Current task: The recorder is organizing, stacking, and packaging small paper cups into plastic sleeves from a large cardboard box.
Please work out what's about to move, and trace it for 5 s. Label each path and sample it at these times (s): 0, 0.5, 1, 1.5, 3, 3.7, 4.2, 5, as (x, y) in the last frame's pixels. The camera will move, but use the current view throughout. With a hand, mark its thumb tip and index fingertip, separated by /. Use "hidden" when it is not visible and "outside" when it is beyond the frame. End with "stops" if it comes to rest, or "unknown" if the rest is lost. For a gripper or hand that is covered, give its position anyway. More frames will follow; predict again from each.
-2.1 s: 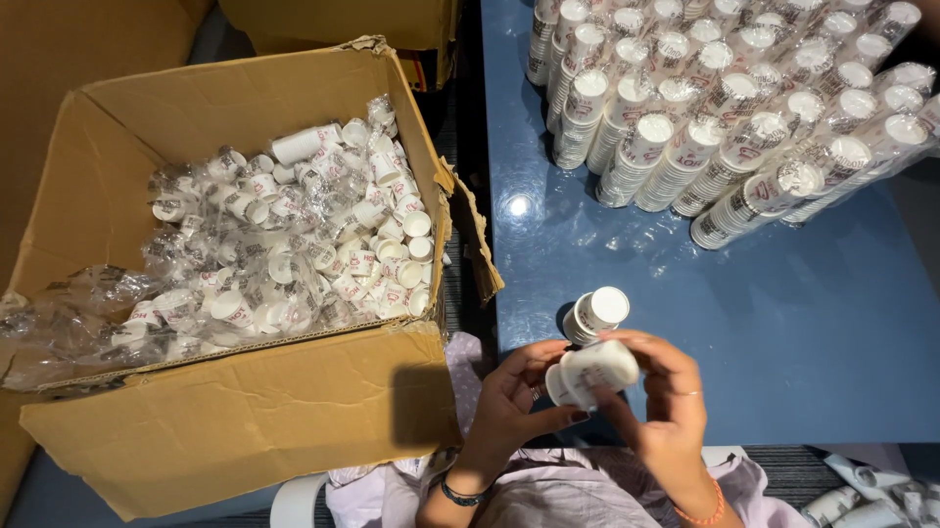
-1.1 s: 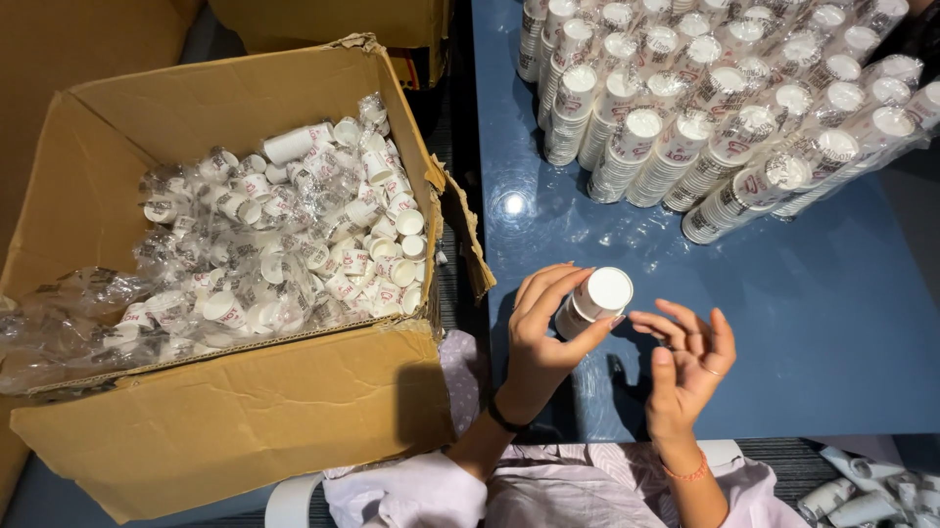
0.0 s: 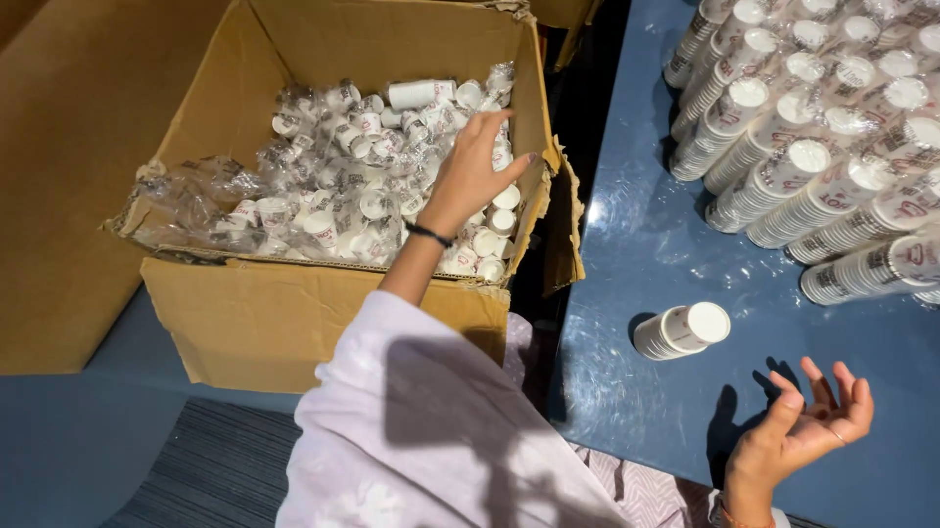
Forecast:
handful of paper cups: hidden hidden hidden (526, 261) (578, 382) (566, 378) (583, 383) (573, 398)
left hand: (526, 161)/(503, 118) (471, 233)/(464, 217) (470, 214)/(461, 208) (514, 257)/(545, 258) (539, 360)/(586, 363) (530, 355)/(572, 362) (541, 359)/(588, 362) (569, 374)/(579, 371)
right hand: (793, 389)/(867, 380) (797, 378)/(865, 378) (796, 373)/(862, 370) (772, 401)/(807, 388) (637, 422)/(679, 381) (695, 335)/(722, 312) (635, 425)/(676, 385) (587, 432)/(613, 389)

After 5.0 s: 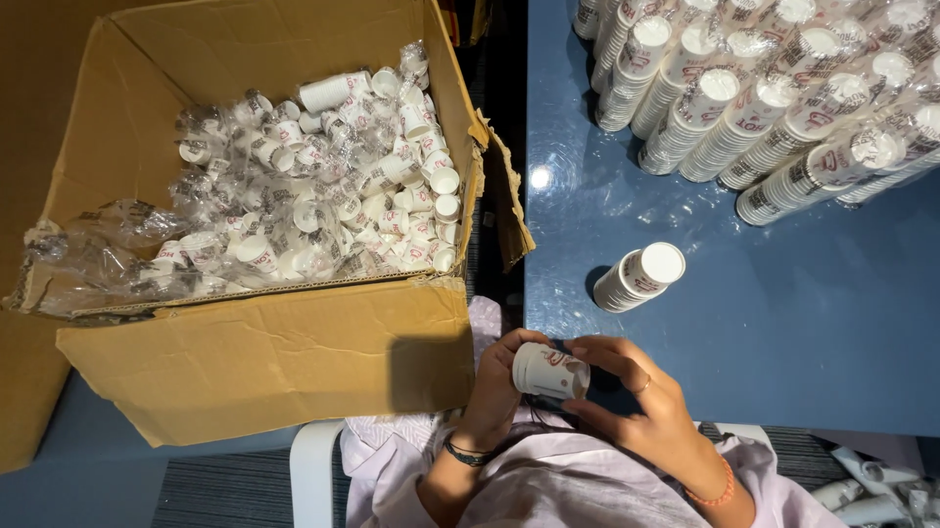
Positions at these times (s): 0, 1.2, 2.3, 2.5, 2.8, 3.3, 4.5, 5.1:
handful of paper cups: (549, 373) (535, 339) (665, 258) (654, 267) (654, 267) (654, 267) (654, 267) hidden
clear plastic sleeve: hidden hidden hidden hidden hidden (299, 202) (548, 390) (643, 366)
left hand: (540, 351)/(549, 346) (527, 350)/(533, 313) (688, 283)/(671, 228) (681, 302)/(646, 227) (482, 219)/(466, 190) (312, 209)/(291, 189) (592, 355)/(602, 328) (602, 295)/(624, 268)
right hand: (564, 406)/(581, 359) (680, 285)/(709, 268) (694, 301)/(711, 289) (694, 303)/(711, 289) (691, 312)/(697, 301) (699, 318)/(704, 309) (654, 360)/(650, 348) (704, 298)/(717, 273)

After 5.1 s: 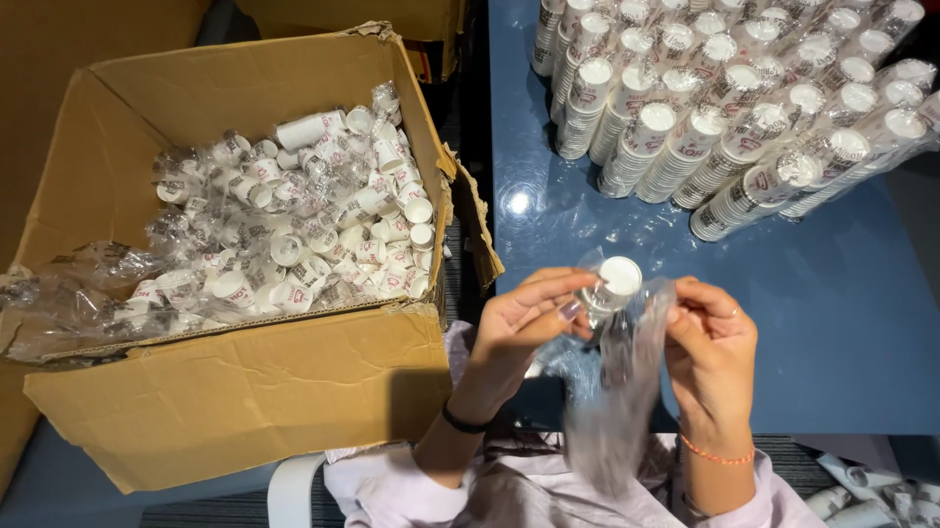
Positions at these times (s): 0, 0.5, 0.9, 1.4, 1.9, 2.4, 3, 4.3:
tall stack of paper cups: (605, 289) (605, 289) (605, 289) (607, 297) (604, 294) (594, 285) (566, 293) (594, 289)
clear plastic sleeve: (617, 381) (707, 283) (617, 286) (613, 293) (609, 290) (594, 286) (566, 293) (594, 289)
left hand: (573, 314)/(592, 288) (568, 294)/(577, 264) (558, 306)/(555, 270) (581, 334)/(573, 292) (586, 336)/(577, 279) (583, 338)/(567, 309) (599, 366)/(600, 361) (602, 366)/(577, 344)
right hand: (670, 313)/(680, 289) (643, 303)/(635, 280) (630, 323)/(642, 298) (600, 335)/(629, 294) (592, 330)/(610, 288) (593, 351)/(608, 305) (621, 337)/(622, 330) (607, 338)/(622, 311)

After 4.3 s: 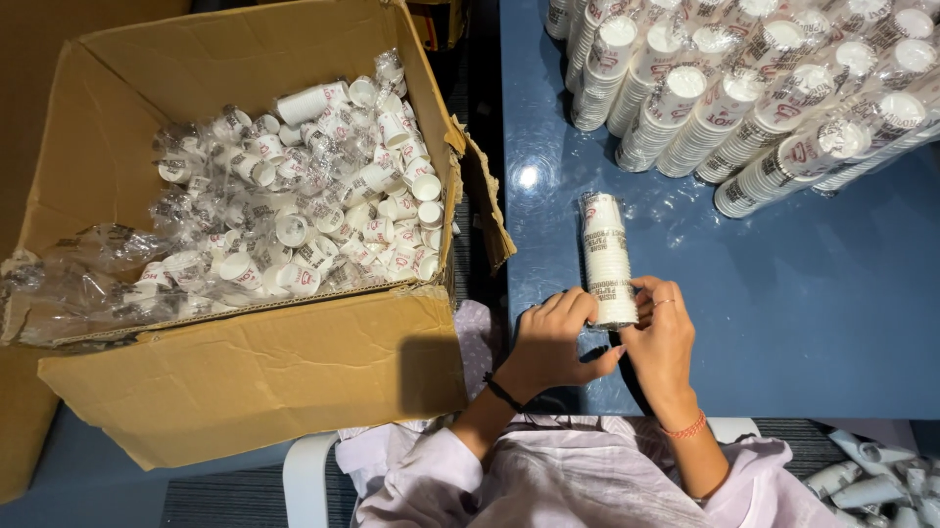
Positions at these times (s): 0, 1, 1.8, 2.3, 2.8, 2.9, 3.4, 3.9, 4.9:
tall stack of paper cups: (607, 261) (721, 185) (706, 192) stops
clear plastic sleeve: (607, 261) (721, 185) (706, 192) stops
left hand: (614, 341)/(588, 318) (589, 303)/(597, 287) (586, 318)/(600, 304) (449, 209)/(440, 188) (385, 261)/(375, 209) (382, 263)/(377, 210) (412, 252)/(393, 216) (402, 207)/(403, 186) (364, 159)/(367, 151)
right hand: (619, 312)/(635, 284) (680, 235)/(743, 203) (658, 233)/(691, 249) (589, 301)/(606, 308) (593, 297)/(607, 303) (594, 298)/(608, 303) (600, 285)/(614, 294) (505, 233)/(509, 227) (409, 63)/(420, 48)

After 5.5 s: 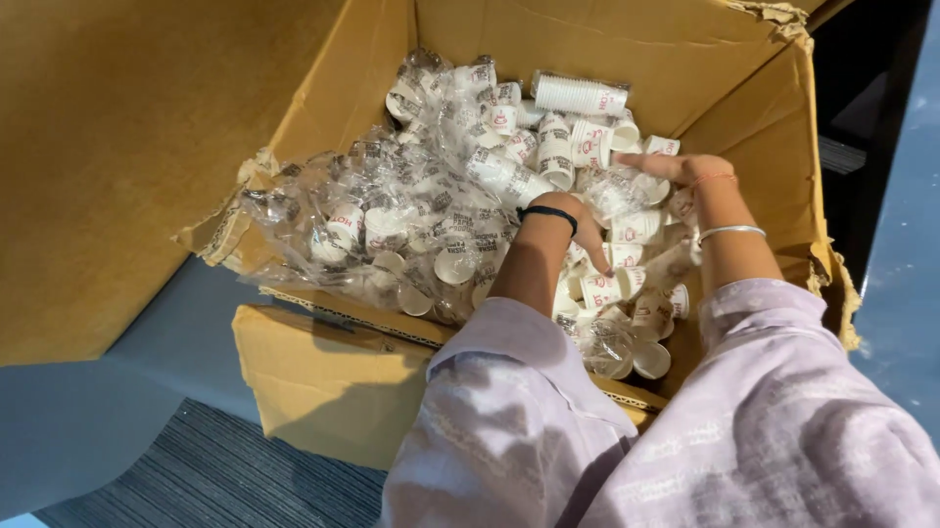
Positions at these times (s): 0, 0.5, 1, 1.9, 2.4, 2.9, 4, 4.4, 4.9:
white printed paper cup: hidden hidden (691, 287) (747, 400) outside outside outside stops
white printed paper cup: hidden hidden hidden (703, 415) outside outside outside stops
left hand: (586, 269)/(572, 248) (594, 236)/(594, 227) (679, 447)/(630, 445) (748, 491)/(749, 476) outside outside (716, 314)/(702, 304) (607, 381)/(656, 297) (612, 328)/(616, 327)
right hand: (624, 162)/(647, 161) (631, 206)/(649, 223) (668, 265)/(683, 270) (790, 460)/(778, 397) outside outside outside outside outside

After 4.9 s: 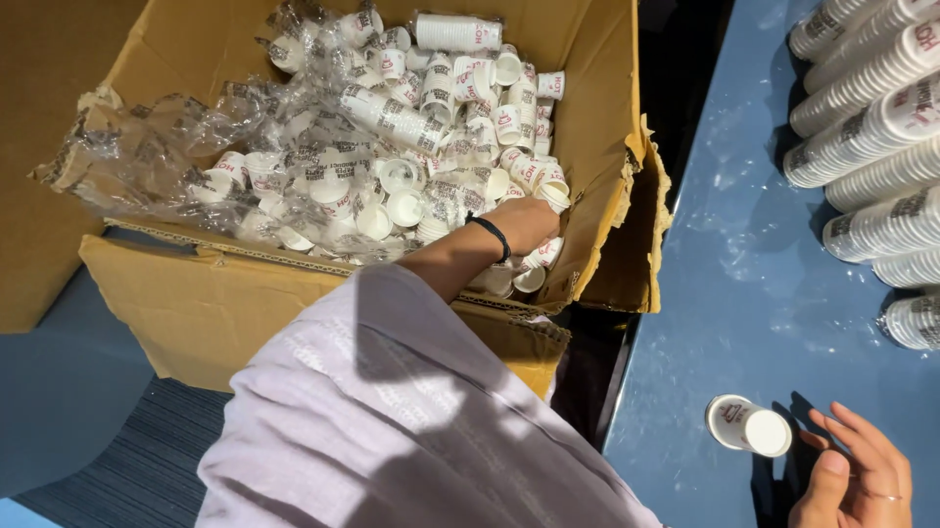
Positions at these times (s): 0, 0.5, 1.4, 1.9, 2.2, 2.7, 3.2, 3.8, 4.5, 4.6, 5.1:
handful of paper cups: hidden (536, 249) (687, 441) (634, 419) (666, 443) (680, 444) (681, 452) (673, 435) (772, 485) (766, 458) (777, 461)
left hand: (532, 244)/(535, 243) (513, 276)/(550, 235) (694, 461)/(692, 404) (649, 432)/(638, 395) (681, 472)/(673, 427) (691, 460)/(680, 419) (686, 470)/(669, 431) (707, 486)/(673, 411) (778, 515)/(789, 453) (777, 505)/(769, 436) (710, 411)/(684, 308)
right hand: (842, 452)/(833, 436) (838, 466)/(837, 445) (733, 498)/(799, 483) (791, 487)/(822, 479) (776, 521)/(825, 510) outside outside/(856, 499) (786, 509)/(855, 444) (761, 513)/(809, 471) (762, 499)/(810, 460) (757, 503)/(892, 403)

